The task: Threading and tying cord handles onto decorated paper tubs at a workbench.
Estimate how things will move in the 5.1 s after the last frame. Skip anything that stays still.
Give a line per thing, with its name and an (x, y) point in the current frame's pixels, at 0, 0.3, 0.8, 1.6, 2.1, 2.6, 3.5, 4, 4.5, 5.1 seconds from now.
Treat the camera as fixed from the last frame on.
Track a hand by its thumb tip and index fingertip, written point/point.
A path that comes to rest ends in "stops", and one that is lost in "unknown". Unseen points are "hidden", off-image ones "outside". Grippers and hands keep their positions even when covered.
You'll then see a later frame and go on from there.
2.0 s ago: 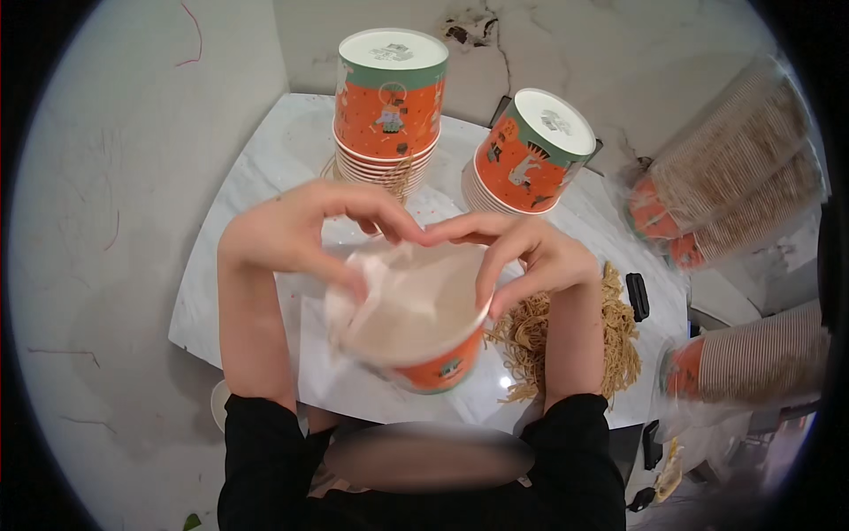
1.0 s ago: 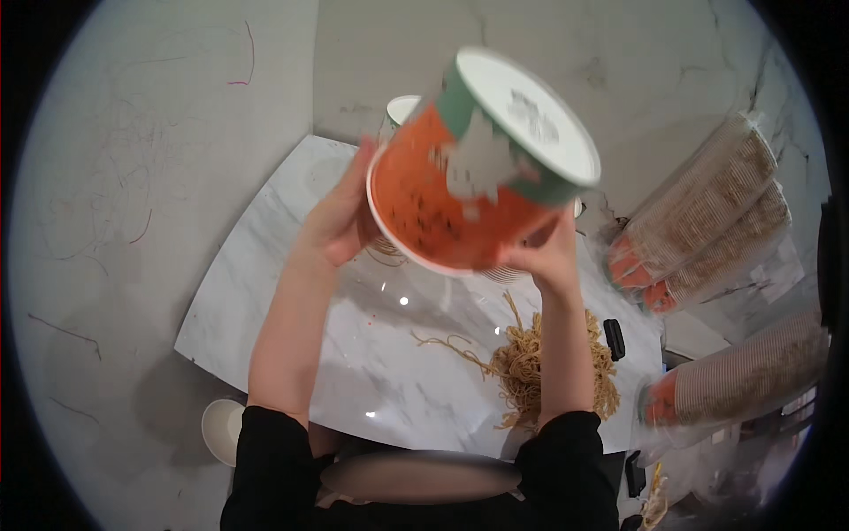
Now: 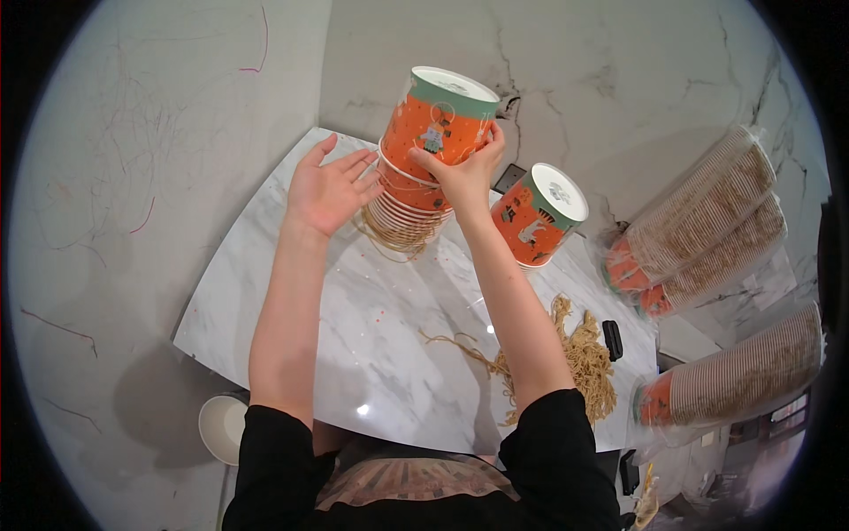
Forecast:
orange and green paper tub with cord handle: (439, 127) (438, 139) (439, 149) stops
orange and green paper tub: (539, 215) (539, 215) (539, 215) (538, 208) (583, 175) (489, 226) (440, 285) (458, 298) (416, 274) (364, 262)
tan twine cord: (456, 342) (456, 342) (456, 342) (456, 342) (456, 342) (456, 342) (478, 323) (488, 250) (448, 238) (387, 221)
left hand: (332, 134)/(368, 153) (345, 141)/(374, 165) (351, 144)/(375, 172) (328, 150)/(338, 152) (365, 140)/(383, 139) (431, 175)/(438, 153) (430, 249)/(449, 223) (466, 262)/(469, 250) (392, 205)/(393, 217) (354, 197)/(350, 210)
right hand: (412, 151)/(493, 122) (420, 172)/(490, 136) (460, 165)/(509, 142) (556, 189)/(565, 186) (602, 173)/(612, 168) (548, 277)/(576, 257) (478, 305)/(477, 306) (497, 247)/(493, 238) (495, 269)/(490, 260) (592, 296)/(586, 300)

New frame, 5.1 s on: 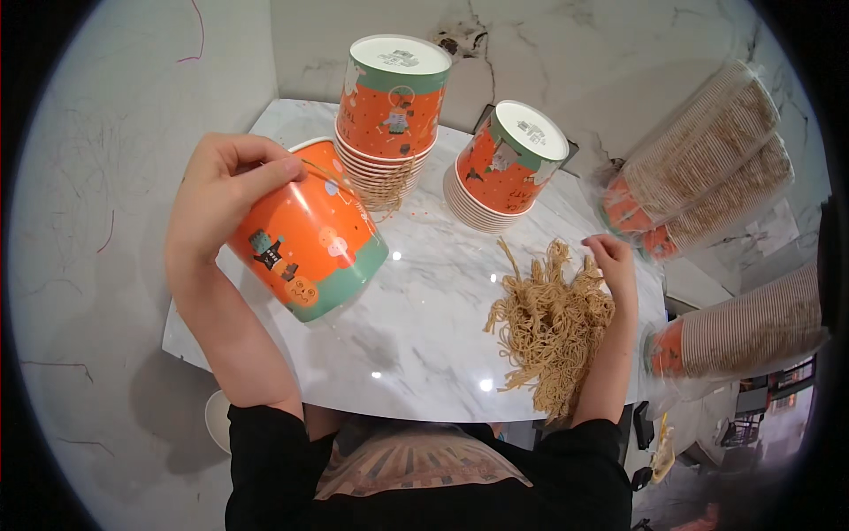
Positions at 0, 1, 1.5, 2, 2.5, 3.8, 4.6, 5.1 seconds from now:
orange and green paper tub: (308, 232) (441, 293) (440, 290) (430, 291) (445, 292) (360, 223) (413, 231) (457, 240)
tan twine cord: (334, 182) (485, 254) (495, 238) (587, 215) (511, 223) (446, 259) (504, 243) (527, 244)
left hand: (294, 162)/(295, 177) (471, 247)/(464, 233) (467, 252)/(451, 247) (459, 254)/(449, 250) (475, 256)/(465, 246) (354, 197)/(363, 156) (372, 201)/(408, 152) (437, 215)/(463, 177)
right hand: (589, 240)/(584, 245) (477, 216)/(480, 195) (519, 199)/(523, 195) (611, 180)/(608, 181) (546, 203)/(544, 203) (485, 258)/(483, 252) (452, 266)/(459, 262) (594, 195)/(591, 192)

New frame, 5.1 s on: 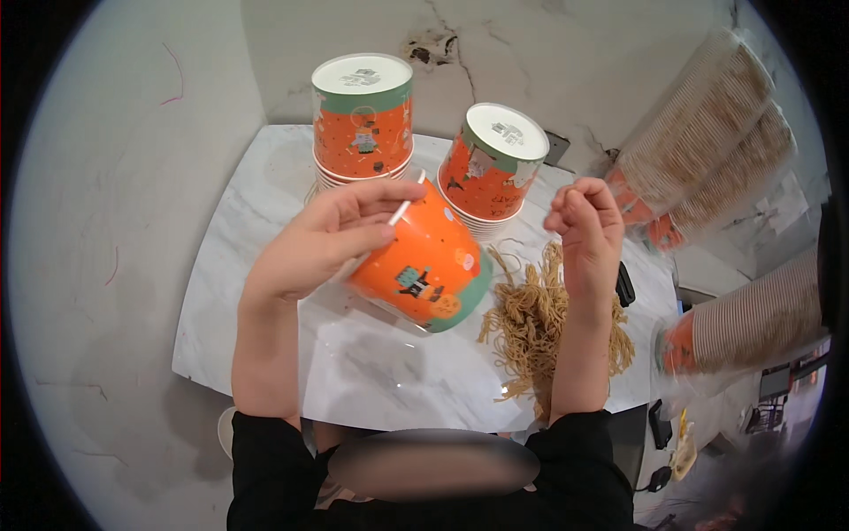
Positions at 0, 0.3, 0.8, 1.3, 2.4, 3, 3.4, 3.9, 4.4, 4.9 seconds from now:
orange and green paper tub: (421, 258) (458, 282) (464, 300) (472, 311) (474, 244) (466, 228) (472, 250) (465, 250) (464, 244) (453, 244)
tan twine cord: (507, 251) (520, 252) (472, 270) (468, 277) (473, 263) (467, 252) (486, 244) (484, 236) (475, 234) (473, 236)
left hand: (396, 235)/(423, 192) (433, 254)/(443, 224) (457, 267)/(462, 262) (460, 274)/(455, 283) (457, 261)/(450, 200) (456, 266)/(456, 215) (452, 247)/(445, 240) (433, 195)/(449, 203) (458, 246)/(459, 215) (449, 240)/(459, 225)
right hand: (573, 193)/(569, 190) (529, 233)/(523, 221) (486, 273)/(487, 255) (481, 288)/(485, 272) (481, 272)/(490, 259) (476, 274)/(481, 258) (502, 247)/(505, 240) (490, 245)/(499, 235) (489, 243)/(490, 231) (487, 245)/(488, 233)

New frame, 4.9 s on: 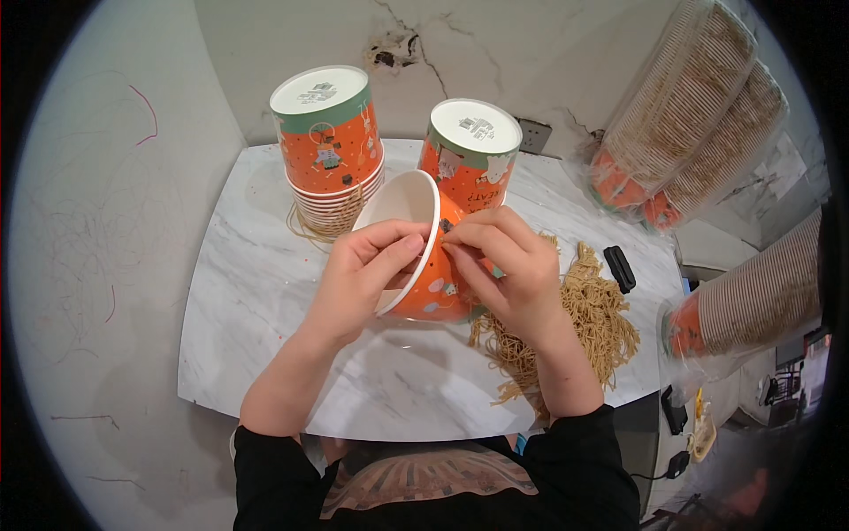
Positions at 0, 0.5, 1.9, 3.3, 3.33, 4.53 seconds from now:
orange and green paper tub: (424, 252) (404, 291) (464, 373) (454, 366) stops
tan twine cord: (442, 242) (432, 265) (431, 268) (405, 283) (404, 284) (415, 298)
left hand: (418, 248)/(430, 231) (421, 268)/(421, 264) (418, 267)/(442, 214) (406, 295)/(394, 288) (407, 294)/(395, 288) (415, 278)/(416, 282)
right hand: (459, 250)/(457, 238) (457, 268)/(453, 259) (447, 313)/(441, 303) (428, 288)/(427, 278) (428, 288)/(426, 279) (424, 306)/(435, 287)

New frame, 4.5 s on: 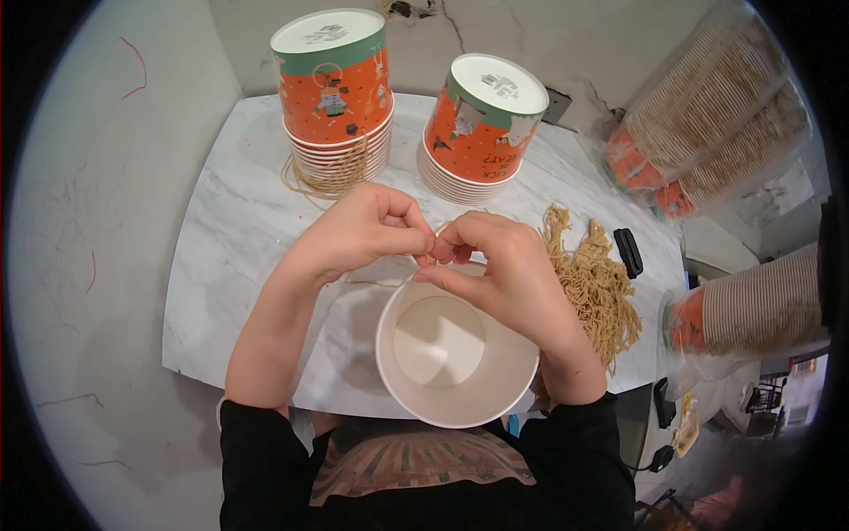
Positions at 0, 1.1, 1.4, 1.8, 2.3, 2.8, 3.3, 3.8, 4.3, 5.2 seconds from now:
orange and green paper tub: (458, 342) (447, 328) (444, 318) (427, 318) (437, 309) (439, 309) (439, 310) (438, 310) (440, 310) (433, 326)
tan twine cord: (422, 264) (442, 241) (449, 222) (449, 221) (447, 216) (443, 215) (441, 217) (435, 223) (442, 222) (423, 225)
left hand: (423, 243)/(423, 247) (438, 228)/(436, 222) (444, 212)/(441, 207) (443, 213)/(439, 204) (444, 208)/(437, 200) (437, 210)/(434, 202) (437, 214)/(429, 220) (422, 215)/(418, 220) (431, 220)/(429, 213) (414, 216)/(415, 214)
right hand: (432, 275)/(445, 254) (454, 242)/(461, 233) (464, 224)/(470, 217) (460, 216)/(465, 211) (455, 215)/(460, 207) (453, 215)/(454, 206) (448, 219)/(454, 211) (449, 231)/(462, 222) (452, 230)/(463, 223) (430, 235)/(437, 230)

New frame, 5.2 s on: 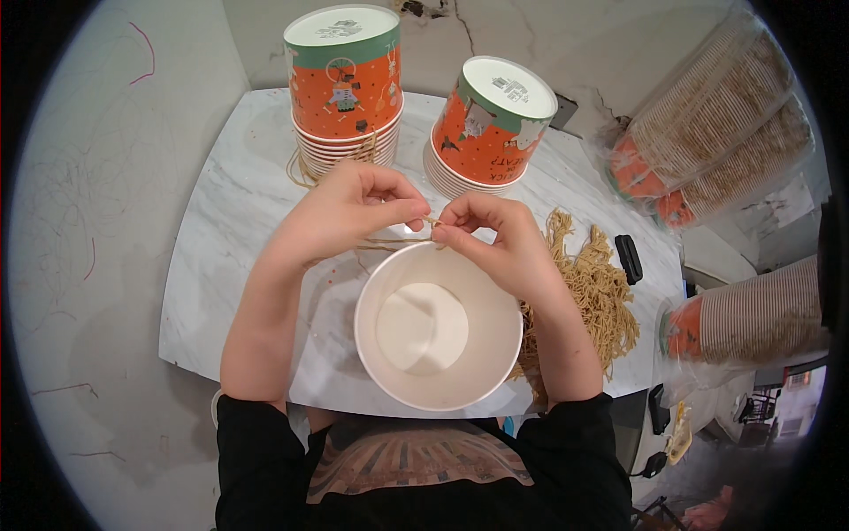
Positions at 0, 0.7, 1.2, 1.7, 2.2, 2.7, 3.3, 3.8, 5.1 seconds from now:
tan twine cord: (431, 224) (427, 232) (433, 234) (424, 236) (432, 235) (432, 235) (433, 227) (417, 218) (409, 206)
left hand: (422, 215)/(423, 213) (422, 210)/(415, 219) (421, 227)/(414, 238) (414, 225)/(407, 235) (421, 221)/(413, 234) (431, 219)/(421, 227) (428, 214)/(421, 196) (407, 191)/(382, 176) (390, 171)/(373, 160)
right hand: (438, 235)/(444, 230) (440, 228)/(444, 229) (441, 229)/(446, 229) (441, 239)/(445, 235) (449, 241)/(453, 239) (436, 231)/(443, 223) (441, 235)/(443, 230) (425, 224)/(422, 226) (426, 226)/(422, 230)

